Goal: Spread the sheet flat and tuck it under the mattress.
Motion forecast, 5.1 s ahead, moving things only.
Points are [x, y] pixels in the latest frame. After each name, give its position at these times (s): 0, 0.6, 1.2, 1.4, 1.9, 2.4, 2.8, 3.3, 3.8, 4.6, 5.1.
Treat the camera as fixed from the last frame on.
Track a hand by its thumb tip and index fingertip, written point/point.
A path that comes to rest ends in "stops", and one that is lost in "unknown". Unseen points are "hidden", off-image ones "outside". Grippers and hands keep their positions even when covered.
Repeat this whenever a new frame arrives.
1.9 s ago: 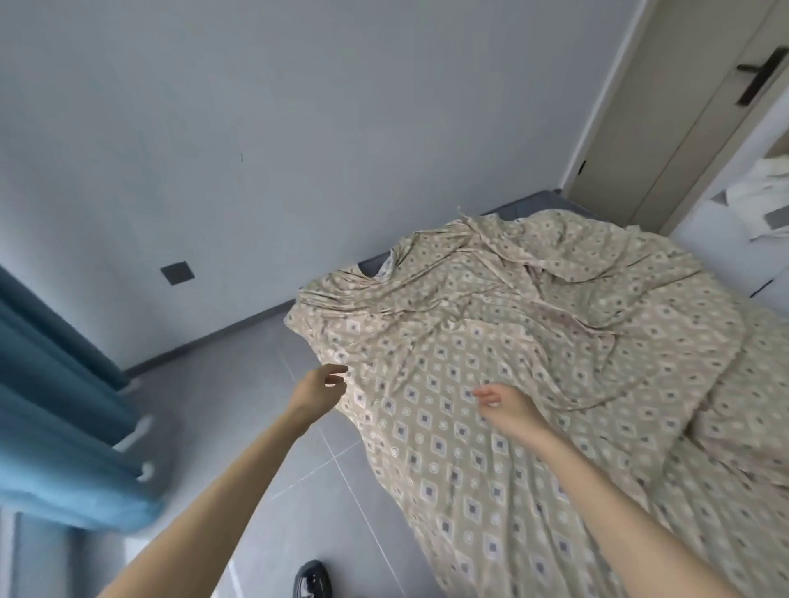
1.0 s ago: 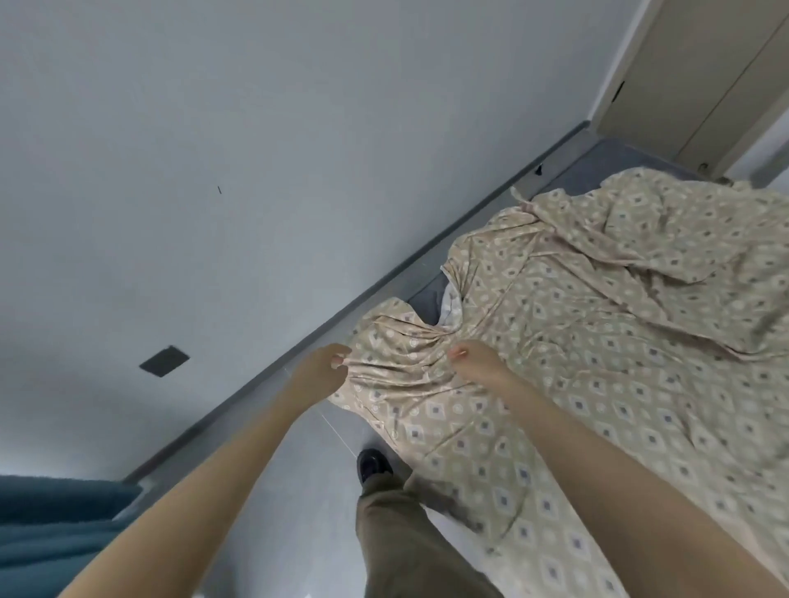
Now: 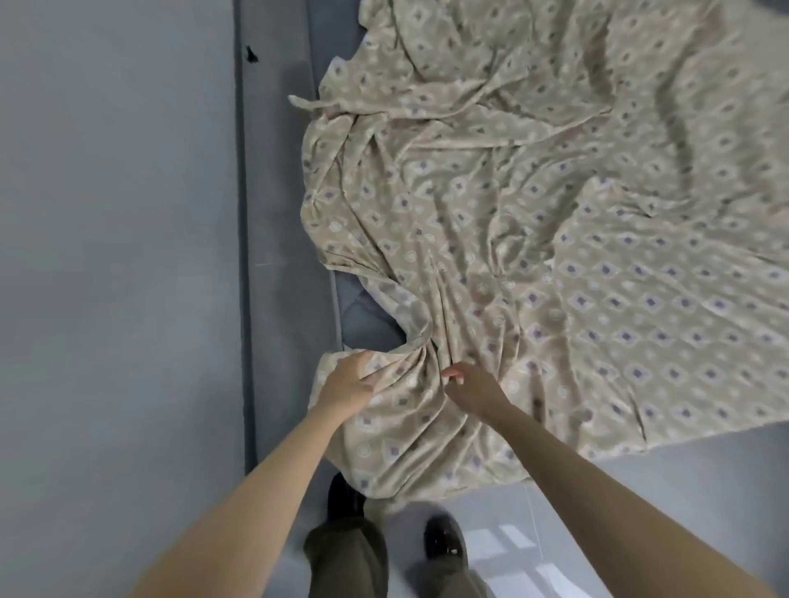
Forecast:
beige diamond-patterned bed sheet: [567, 222] [522, 306] [538, 350] [541, 371] [526, 399] [503, 407] [514, 401] [539, 386] [558, 388] [566, 383] [557, 382]
left hand: [378, 378]/[374, 359] [376, 414]/[365, 387] [362, 445]/[361, 425] [331, 462]/[334, 455] [274, 492]/[278, 474] [287, 499]/[271, 484] [317, 498]/[293, 472] [374, 502]/[357, 470] [364, 490]/[369, 470] [380, 502]/[369, 470] [368, 501]/[347, 496]
right hand: [451, 386]/[441, 371] [423, 453]/[428, 401] [419, 463]/[418, 420] [420, 466]/[420, 448] [381, 492]/[384, 494] [348, 512]/[354, 514] [400, 513]/[384, 509] [442, 491]/[440, 486] [452, 498]/[445, 489] [471, 493]/[464, 480] [439, 487]/[450, 469]

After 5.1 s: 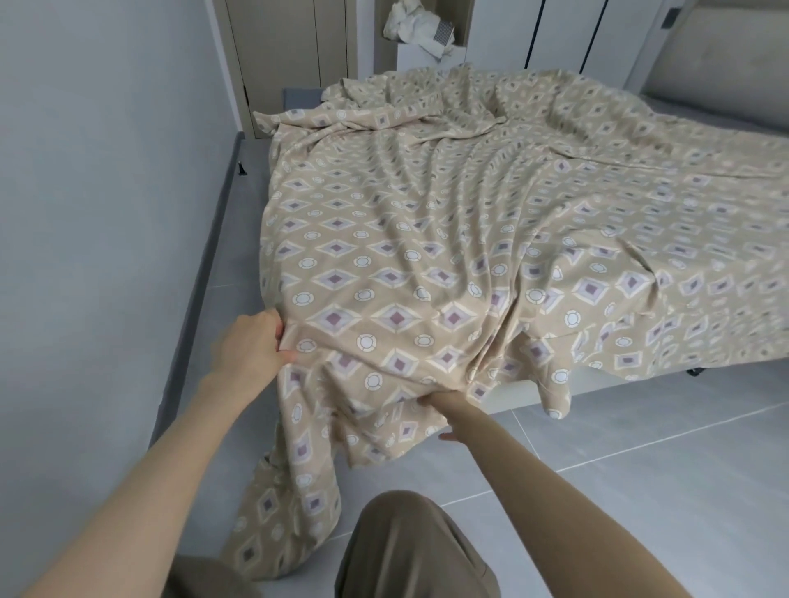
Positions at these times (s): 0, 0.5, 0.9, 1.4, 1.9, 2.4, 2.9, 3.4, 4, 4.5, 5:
beige diamond-patterned bed sheet: [518, 191] [503, 203] [496, 208] [473, 215] [470, 219] [475, 210] [476, 204] [465, 209] [451, 198] [445, 191] [443, 193]
left hand: [308, 352]/[276, 340] [294, 351]/[278, 343] [289, 358]/[275, 347] [284, 374]/[267, 354] [299, 409]/[288, 382] [325, 368]/[292, 362] [307, 337]/[292, 339] [303, 337]/[289, 339] [295, 458]/[273, 414] [221, 360]/[230, 350] [247, 436]/[245, 375]
right hand: [420, 403]/[436, 397] [432, 400]/[427, 408] [441, 434]/[437, 430] [427, 445]/[424, 440] [432, 458]/[428, 455] [407, 444]/[410, 450] [326, 395]/[352, 413] [337, 382]/[346, 395] [296, 330]/[296, 333] [286, 353]/[284, 347] [286, 337]/[290, 336]

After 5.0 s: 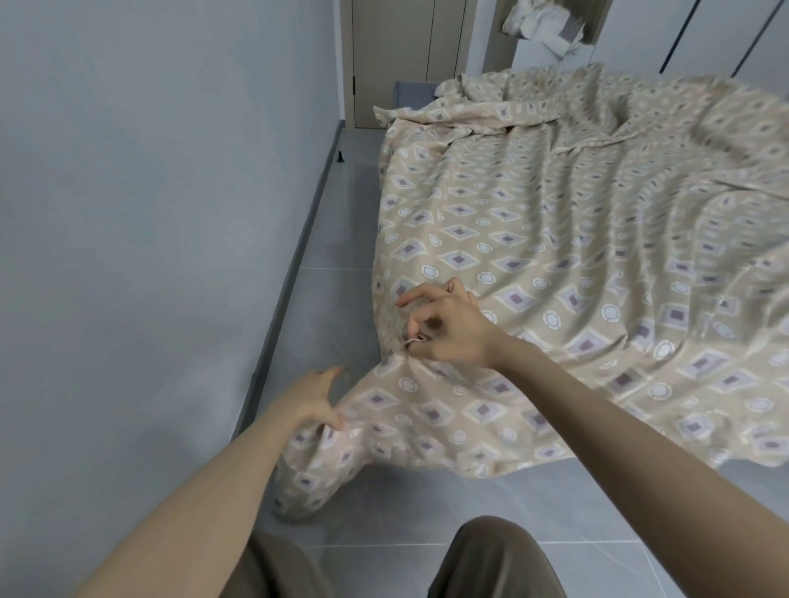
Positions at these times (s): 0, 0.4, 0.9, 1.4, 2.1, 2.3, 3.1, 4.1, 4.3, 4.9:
beige diamond-patterned bed sheet: [604, 216] [614, 210] [596, 201] [611, 206] [634, 236] stops
left hand: [341, 431]/[343, 367] [306, 407]/[308, 412] [373, 306]/[381, 322] [382, 345]/[386, 340] [385, 249]/[389, 257] [466, 29]/[476, 56] outside outside outside outside
right hand: [408, 346]/[416, 347] [404, 344]/[403, 342] [407, 340]/[415, 337] [411, 339]/[397, 297] [534, 220]/[504, 217] outside/[676, 20] unknown

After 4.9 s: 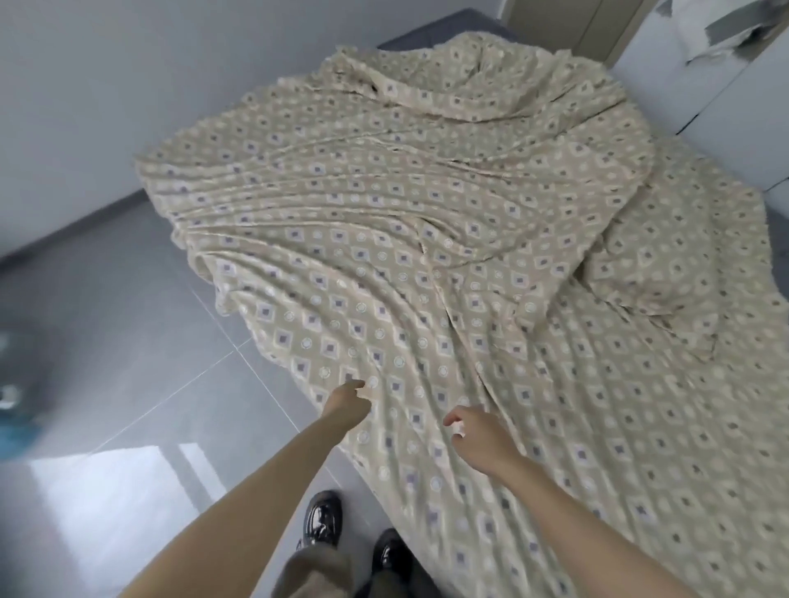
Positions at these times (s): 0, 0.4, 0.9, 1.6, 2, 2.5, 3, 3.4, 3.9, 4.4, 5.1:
beige diamond-patterned bed sheet: [493, 253] [493, 253] [445, 302] [461, 311] [456, 327] [445, 346] [453, 347] [487, 352] [530, 379] [532, 383] [546, 403]
left hand: [361, 403]/[362, 379] [353, 428]/[359, 393] [345, 410]/[354, 399] [361, 487]/[364, 475] [348, 516]/[352, 492] [322, 545]/[331, 518] [344, 515]/[357, 493] [403, 518]/[422, 501] [482, 537]/[498, 514] [491, 525]/[488, 485] [501, 533]/[527, 516]
right hand: [458, 431]/[442, 420] [427, 436]/[414, 418] [424, 438]/[415, 434] [434, 483]/[428, 478] [411, 522]/[413, 520] [398, 554]/[408, 562] [454, 552]/[443, 549] outside/[500, 584] outside/[534, 585] outside outside

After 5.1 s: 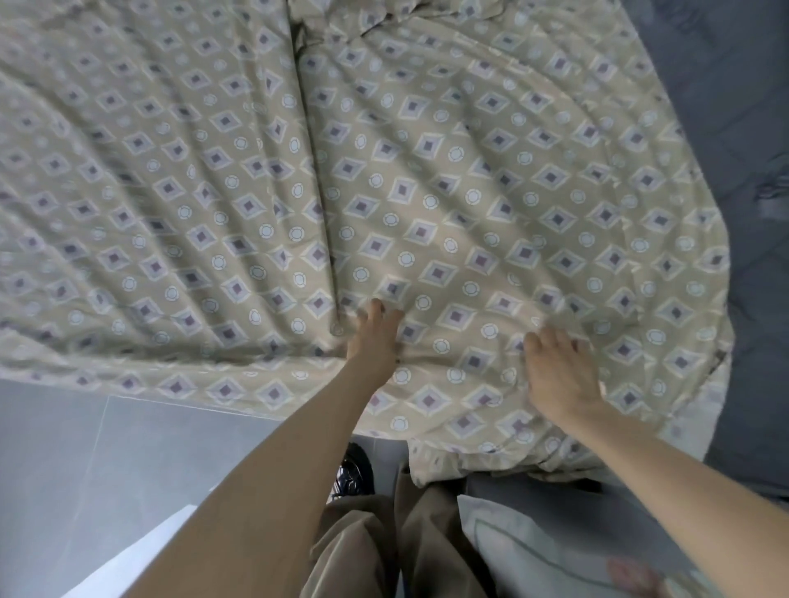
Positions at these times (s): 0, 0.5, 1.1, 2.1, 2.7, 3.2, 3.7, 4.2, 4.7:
beige diamond-patterned bed sheet: [320, 185] [320, 195] [323, 208] [314, 244] [358, 240] [413, 232] [441, 229] [448, 229] [490, 246]
left hand: [378, 351]/[399, 315] [356, 343]/[372, 315] [389, 358]/[422, 326] [378, 438]/[381, 437] [404, 401]/[403, 407] [445, 321]/[439, 334] [458, 347]/[454, 356] [485, 355]/[463, 375] [576, 365]/[563, 369]
right hand: [538, 371]/[532, 346] [476, 350]/[481, 352] [487, 361]/[493, 360] [501, 475]/[495, 490] [516, 452]/[519, 455] [564, 363]/[563, 369] [599, 410]/[595, 394] [587, 421]/[591, 434] [606, 438]/[683, 458]

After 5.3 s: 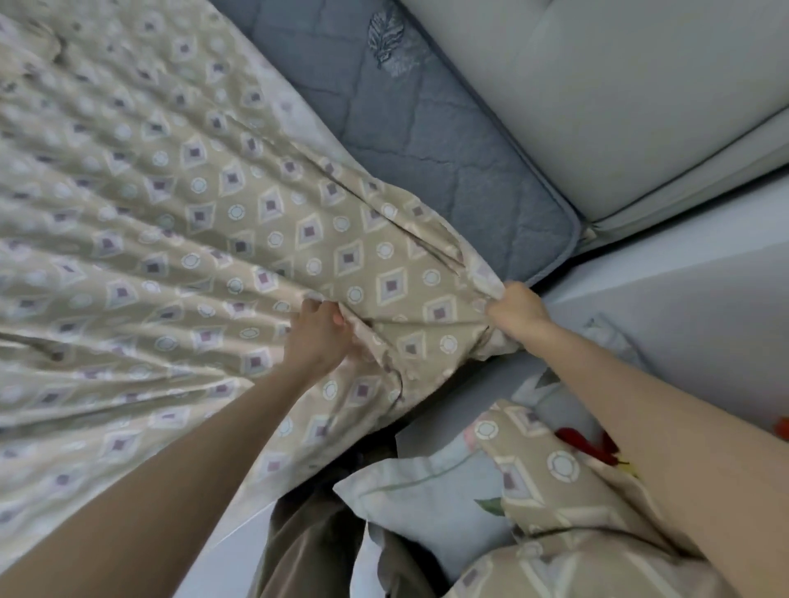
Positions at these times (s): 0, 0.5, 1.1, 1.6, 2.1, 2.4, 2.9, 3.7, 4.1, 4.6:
beige diamond-patterned bed sheet: [173, 259] [179, 254] [208, 238] [232, 222] [255, 197] [259, 169] [284, 158] [298, 168] [290, 170] [282, 207]
left hand: [340, 322]/[339, 318] [343, 320]/[342, 313] [350, 284]/[343, 269] [371, 267]/[387, 201] [346, 226]/[356, 199] [366, 193]/[373, 182] [402, 183]/[406, 167] [440, 182]/[443, 190] [434, 202]/[453, 177] [392, 249]/[415, 225]
right hand: [486, 304]/[492, 300] [466, 312]/[479, 317] [499, 350]/[501, 343] [469, 321]/[500, 291] [482, 281]/[484, 286] [495, 275]/[495, 273] [540, 279]/[542, 269] [538, 284]/[552, 277] [529, 266]/[557, 250] [520, 187]/[516, 188]

